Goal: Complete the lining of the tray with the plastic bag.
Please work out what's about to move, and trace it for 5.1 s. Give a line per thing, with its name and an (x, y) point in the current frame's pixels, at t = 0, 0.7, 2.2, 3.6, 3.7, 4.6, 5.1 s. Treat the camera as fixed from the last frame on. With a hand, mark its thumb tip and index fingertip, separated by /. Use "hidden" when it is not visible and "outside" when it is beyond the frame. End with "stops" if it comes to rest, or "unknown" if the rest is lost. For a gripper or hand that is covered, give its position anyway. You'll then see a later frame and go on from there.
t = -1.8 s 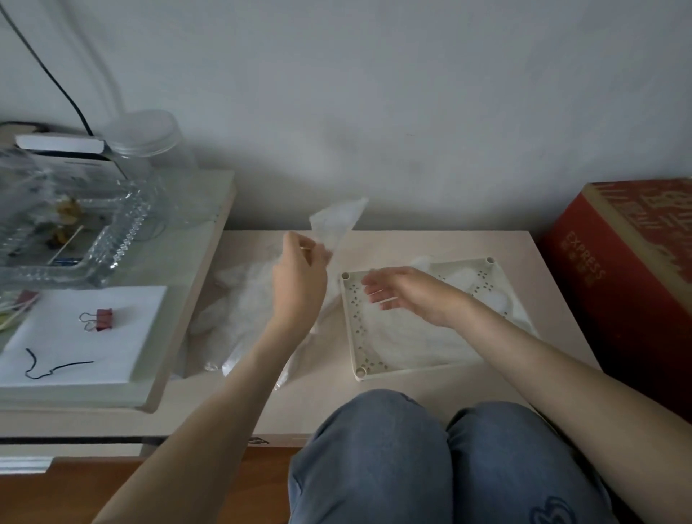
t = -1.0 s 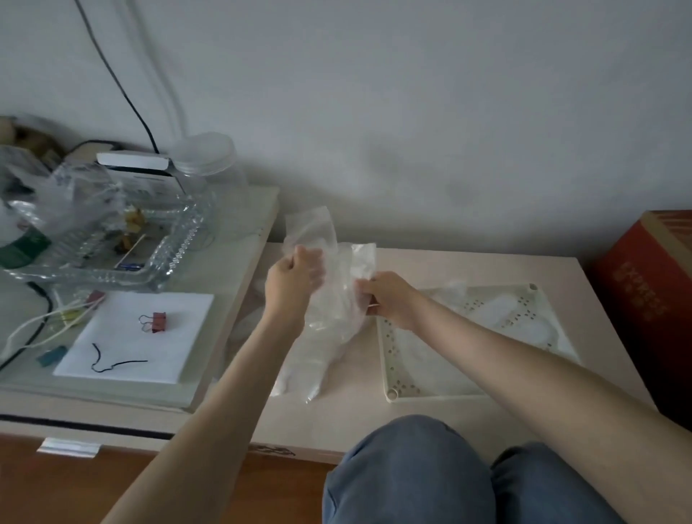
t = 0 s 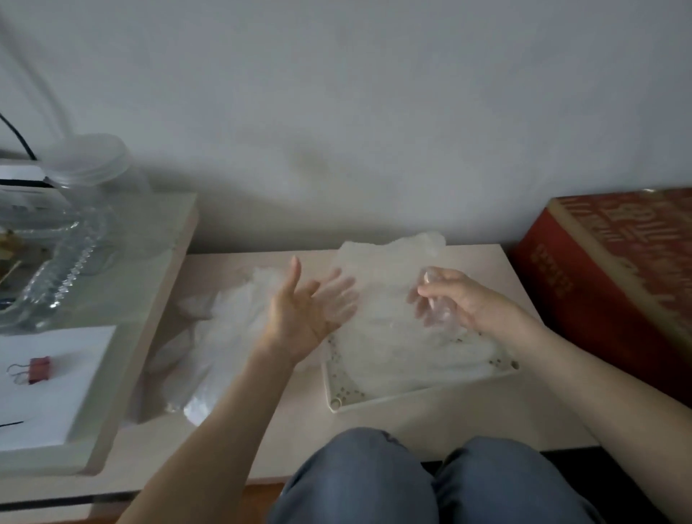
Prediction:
clear disposable plastic glove: (387, 297) (409, 338) (418, 342) (424, 340) stops
left hand: (307, 260)/(344, 273) (367, 312)/(368, 323) (406, 344)/(397, 306) (409, 349)/(398, 305) (409, 348)/(398, 306) (412, 350)/(399, 305) (418, 353)/(405, 308)
right hand: (416, 293)/(420, 289) (437, 324)/(436, 315) (441, 287)/(449, 305) (474, 342)/(452, 311) (461, 333)/(438, 298) (481, 323)/(470, 298) (480, 330)/(477, 327)

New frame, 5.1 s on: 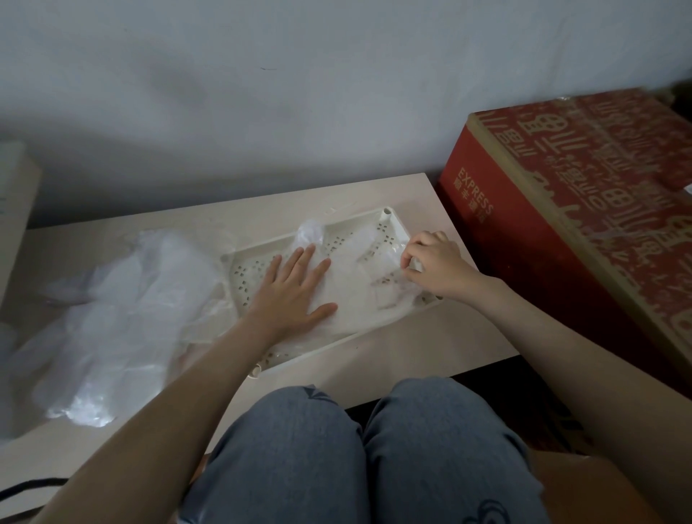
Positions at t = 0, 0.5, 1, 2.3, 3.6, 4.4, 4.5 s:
clear disposable plastic glove: (349, 284) (340, 287) (314, 294) (329, 283) (337, 276) (343, 269) (344, 271)
left hand: (338, 301)/(326, 254) (321, 273)/(321, 259) (262, 276)/(261, 257) (307, 261)/(299, 271) (315, 251)/(313, 248) (341, 282)/(336, 254) (340, 296)/(343, 258)
right hand: (404, 267)/(402, 264) (385, 257)/(385, 252) (370, 287)/(360, 259) (374, 275)/(370, 260) (381, 267)/(379, 262) (367, 291)/(357, 251) (367, 289)/(360, 250)

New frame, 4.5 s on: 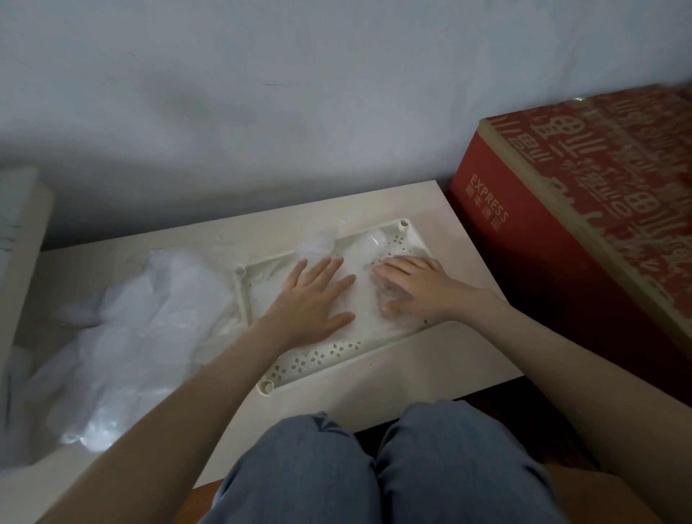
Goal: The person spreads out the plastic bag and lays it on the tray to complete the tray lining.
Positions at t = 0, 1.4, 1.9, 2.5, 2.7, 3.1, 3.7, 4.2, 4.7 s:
clear disposable plastic glove: (357, 292) (320, 332) (320, 332) (320, 332) (320, 332) hidden hidden hidden hidden
clear disposable plastic glove: hidden (166, 330) (165, 333) (304, 263) (307, 246) (330, 281) (349, 269) (343, 287) (336, 293)
left hand: (352, 313)/(354, 272) (176, 331)/(171, 322) (168, 241)/(172, 253) (286, 272)/(283, 275) (274, 251)/(275, 260) (299, 265)/(303, 269) (313, 268)/(320, 277) (293, 263)/(300, 280) (282, 293)/(268, 273)
right hand: (380, 303)/(371, 262) (302, 281)/(291, 270) (230, 290)/(235, 257) (312, 211)/(328, 223) (345, 202)/(338, 206) (367, 217)/(353, 226) (389, 255)/(376, 212) (372, 252)/(356, 237) (370, 274)/(356, 252)

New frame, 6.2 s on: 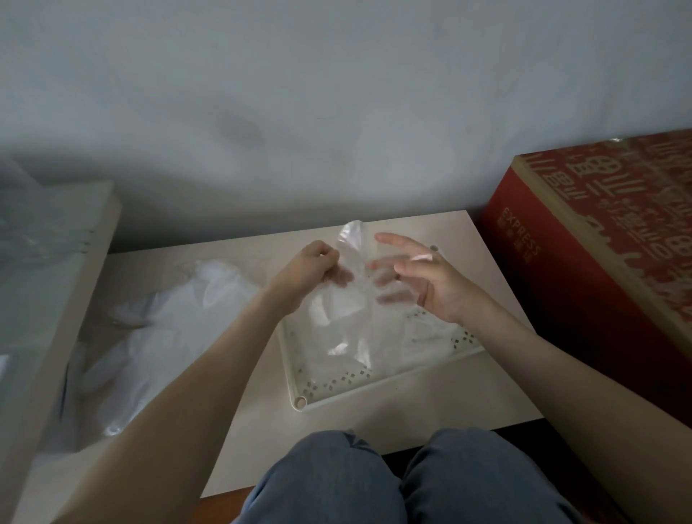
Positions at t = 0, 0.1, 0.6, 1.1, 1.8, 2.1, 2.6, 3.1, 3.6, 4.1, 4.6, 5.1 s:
clear disposable plastic glove: (351, 300) (355, 303) (346, 317) (347, 311) (358, 304) (373, 308) (378, 308) (386, 315) stops
left hand: (335, 256)/(336, 262) (331, 250)/(330, 259) (344, 252)/(335, 258) (343, 264)/(337, 283) (331, 261)/(330, 281) (330, 269)/(329, 286) (332, 272)/(325, 282) (377, 312)/(370, 281) (373, 331)/(368, 286) stops
right hand: (391, 268)/(373, 244) (392, 256)/(381, 240) (359, 260)/(348, 270) (381, 245)/(388, 267) (395, 294)/(401, 289) (407, 300)/(389, 295) (418, 323)/(419, 319) (416, 326)/(422, 327) (450, 314)/(456, 322) (401, 302)/(405, 289) (422, 273)/(420, 276) (417, 304)/(418, 297)

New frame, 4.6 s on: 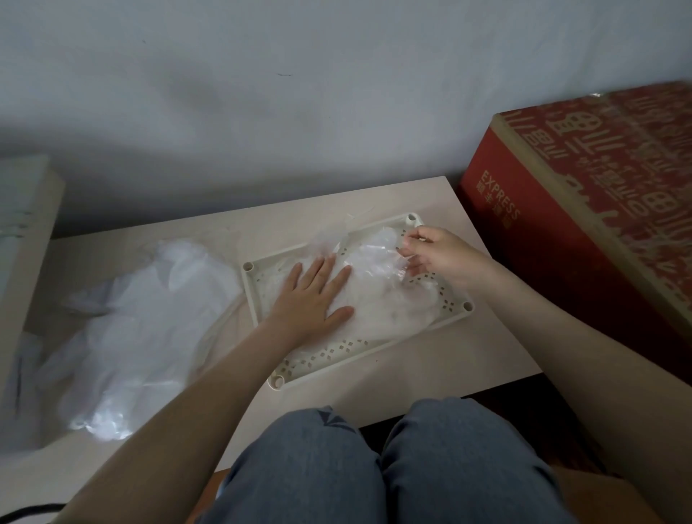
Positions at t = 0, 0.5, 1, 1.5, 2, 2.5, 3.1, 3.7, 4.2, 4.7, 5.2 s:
clear disposable plastic glove: (370, 287) (367, 289) (370, 290) (366, 290) (367, 287) (363, 287) (327, 310) (327, 310) (327, 310) hidden hidden
clear disposable plastic glove: hidden hidden hidden hidden hidden hidden (155, 324) (156, 318) (193, 261) (322, 248) (354, 294)
left hand: (353, 306)/(347, 261) (349, 305)/(348, 261) (349, 305)/(349, 261) (349, 305)/(348, 261) (349, 306)/(348, 261) (351, 308)/(347, 263) (225, 308)/(195, 293) (144, 300)/(152, 311) (173, 206)/(192, 215) (226, 221)/(266, 237) (307, 282)/(310, 292)
right hand: (400, 243)/(398, 247) (396, 275)/(397, 268) (397, 252)/(383, 244) (389, 260)/(376, 252) (442, 192)/(422, 173) (371, 294)/(371, 256) (335, 267)/(318, 240) (269, 288)/(258, 268) (234, 233)/(242, 269) (336, 241)/(338, 243) (380, 284)/(382, 284)

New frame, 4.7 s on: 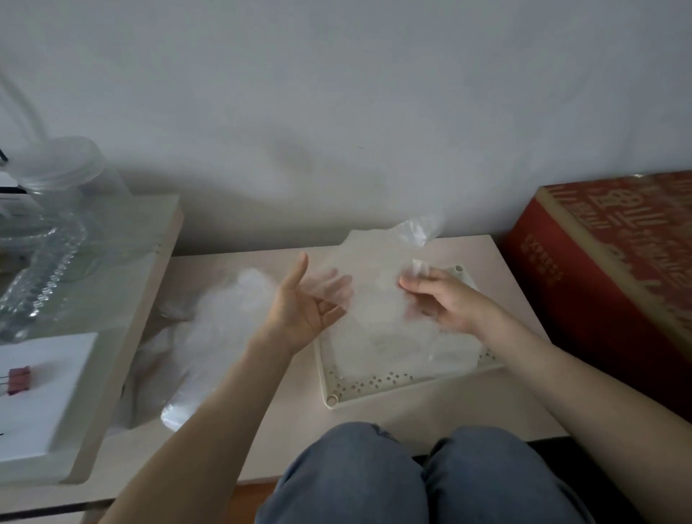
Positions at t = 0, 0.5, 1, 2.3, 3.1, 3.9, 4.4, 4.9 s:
clear disposable plastic glove: (384, 286) (404, 332) (411, 326) (395, 330) (408, 326) stops
left hand: (314, 256)/(341, 272) (363, 316)/(366, 325) (373, 321)/(377, 316) (345, 313)/(338, 312) (397, 338)/(388, 297) (394, 333)/(385, 297) stops
right hand: (397, 282)/(399, 283) (429, 325)/(431, 326) (437, 310)/(435, 312) (419, 309)/(422, 310) (430, 283)/(436, 288) (434, 305)/(430, 320) (402, 337)/(407, 340) (409, 334)/(410, 345)

